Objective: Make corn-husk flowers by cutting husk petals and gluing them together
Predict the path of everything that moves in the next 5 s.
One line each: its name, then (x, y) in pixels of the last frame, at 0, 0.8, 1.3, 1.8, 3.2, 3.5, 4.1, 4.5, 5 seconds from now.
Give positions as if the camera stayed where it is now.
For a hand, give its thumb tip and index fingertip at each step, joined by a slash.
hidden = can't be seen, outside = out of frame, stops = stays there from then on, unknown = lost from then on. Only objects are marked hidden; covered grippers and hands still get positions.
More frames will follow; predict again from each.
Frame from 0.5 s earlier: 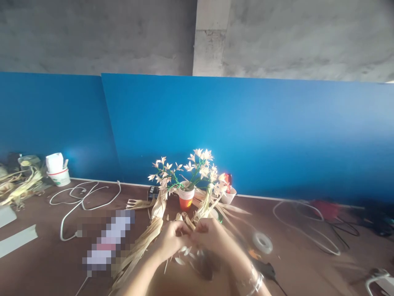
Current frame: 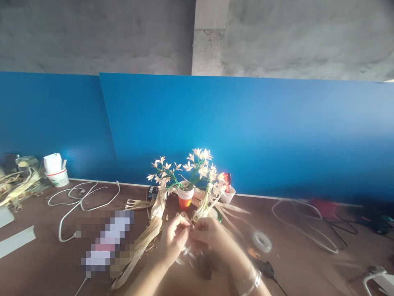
left hand: (190, 227)/(190, 230) (192, 225)/(190, 229) (191, 226)/(194, 222) (190, 221)/(192, 225) (185, 222)/(187, 212) (191, 224)/(193, 225) (189, 219)/(187, 231) unknown
right hand: (187, 231)/(196, 236) (192, 229)/(194, 235) (190, 219)/(195, 232) (190, 229)/(185, 219) (199, 223)/(201, 235) (197, 225)/(195, 234) (193, 221)/(188, 218) (196, 221)/(197, 228) (199, 221)/(205, 231)

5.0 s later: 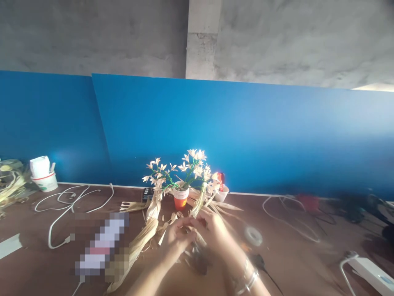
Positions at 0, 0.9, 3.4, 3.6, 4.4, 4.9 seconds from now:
thin husk stem for flower: (190, 227) (194, 227) (193, 230) (194, 232) (169, 205) (173, 205)
black hot glue gun: (255, 259) (236, 248) (217, 234) (220, 255) (233, 254) (241, 253)
left hand: (197, 230)/(196, 219) (197, 228)/(198, 230) (191, 227)/(195, 233) (189, 228)/(193, 233) (172, 208)/(172, 208) (175, 209)/(175, 211)
right hand: (195, 219)/(200, 228) (249, 259)/(237, 242) (210, 243)/(206, 250) (212, 256)/(210, 257) unknown

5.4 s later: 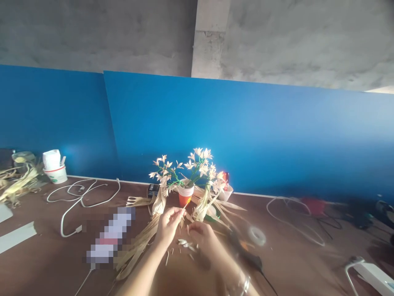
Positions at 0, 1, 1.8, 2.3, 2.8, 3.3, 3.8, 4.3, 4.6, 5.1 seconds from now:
thin husk stem for flower: (185, 206) (173, 200) (187, 210) (187, 214) (182, 207) (185, 208) (188, 210) stops
left hand: (185, 210)/(185, 213) (174, 204)/(175, 208) (183, 213)/(186, 214) (182, 217)/(187, 213) (186, 212)/(185, 214) (187, 212)/(187, 216) (188, 214)/(188, 219) (189, 212)/(188, 220) stops
right hand: (190, 234)/(186, 237) (176, 241)/(173, 241) (185, 219)/(186, 224) (186, 224)/(187, 228) (185, 225)/(181, 220) (192, 213)/(188, 212) (195, 213)/(191, 214) (191, 212)/(193, 215) (190, 209)/(192, 213) (191, 208)/(193, 213)

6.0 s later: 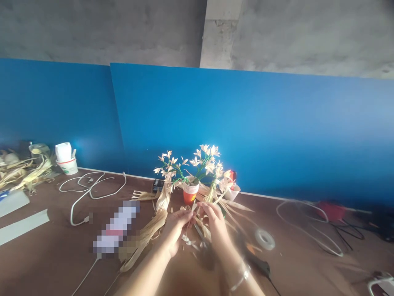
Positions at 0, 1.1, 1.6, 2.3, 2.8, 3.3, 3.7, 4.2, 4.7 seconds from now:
thin husk stem for flower: (192, 213) (194, 215) (184, 206) (185, 206) (187, 208) (186, 206) (185, 204) (183, 205) (187, 209)
small cut husk petal: (194, 207) (195, 210) (185, 200) (186, 201) (188, 203) (187, 201) (185, 199) (183, 200) (186, 204)
small cut husk petal: hidden hidden hidden (190, 225) (188, 221) (190, 220) (189, 219) (188, 213) (190, 210)
left hand: (195, 212)/(195, 217) (195, 217)/(195, 218) (182, 208)/(184, 209) (185, 210)/(186, 212) (185, 211)/(186, 212) (184, 208)/(185, 211) (182, 206)/(183, 208) (184, 206)/(184, 210) (183, 213)/(187, 214)
right hand: (203, 204)/(198, 207) (199, 206)/(200, 213) (195, 235)/(193, 238) (190, 231)/(191, 232) (189, 222)/(190, 220) (188, 220)/(189, 228) (193, 219)/(193, 225) (192, 218)/(187, 221) (193, 220)/(191, 224)

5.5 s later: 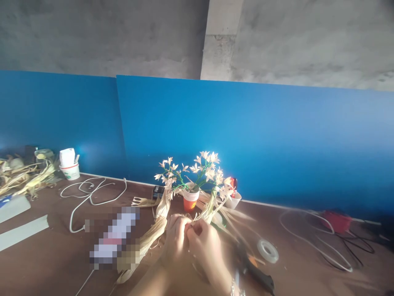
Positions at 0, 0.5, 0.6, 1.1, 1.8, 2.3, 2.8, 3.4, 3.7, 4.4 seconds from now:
thin husk stem for flower: (188, 224) (182, 211) (184, 211) (191, 216) (194, 219) (193, 218) (194, 219) stops
small cut husk petal: (183, 208) (182, 206) (183, 206) (191, 212) (194, 215) (194, 215) (194, 215) (193, 214) (193, 213) (196, 215)
small cut husk petal: (188, 218) (187, 219) (187, 219) (194, 213) (197, 218) (197, 217) (198, 215) (196, 215) (196, 213) (198, 217)
left hand: (188, 227)/(192, 227) (179, 214)/(181, 216) (181, 214)/(182, 217) (188, 221)/(189, 222) (190, 223)/(192, 225) (189, 223)/(192, 225) (190, 226)/(193, 225) (192, 221)/(192, 225) (193, 219)/(190, 227) (197, 223)/(193, 220)
right hand: (193, 232)/(194, 237) (190, 220)/(189, 227) (186, 220)/(187, 229) (197, 218)/(195, 226) (199, 220)/(197, 224) (197, 221)/(197, 226) (198, 221)/(199, 226) (197, 216)/(198, 224) (198, 215)/(196, 220) (197, 218)/(200, 226)

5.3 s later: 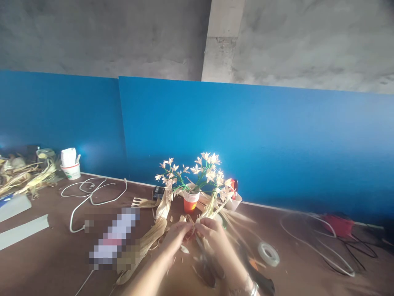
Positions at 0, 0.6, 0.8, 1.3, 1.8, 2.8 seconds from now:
left hand: (193, 220)/(197, 234) (199, 225)/(201, 229) (199, 224)/(199, 224) (194, 225)/(195, 226) (190, 225)/(191, 224) (193, 218)/(197, 219)
right hand: (194, 224)/(199, 233) (195, 221)/(197, 229) (195, 219)/(195, 228) (191, 220)/(190, 228) (191, 219)/(190, 223) (200, 217)/(200, 223)

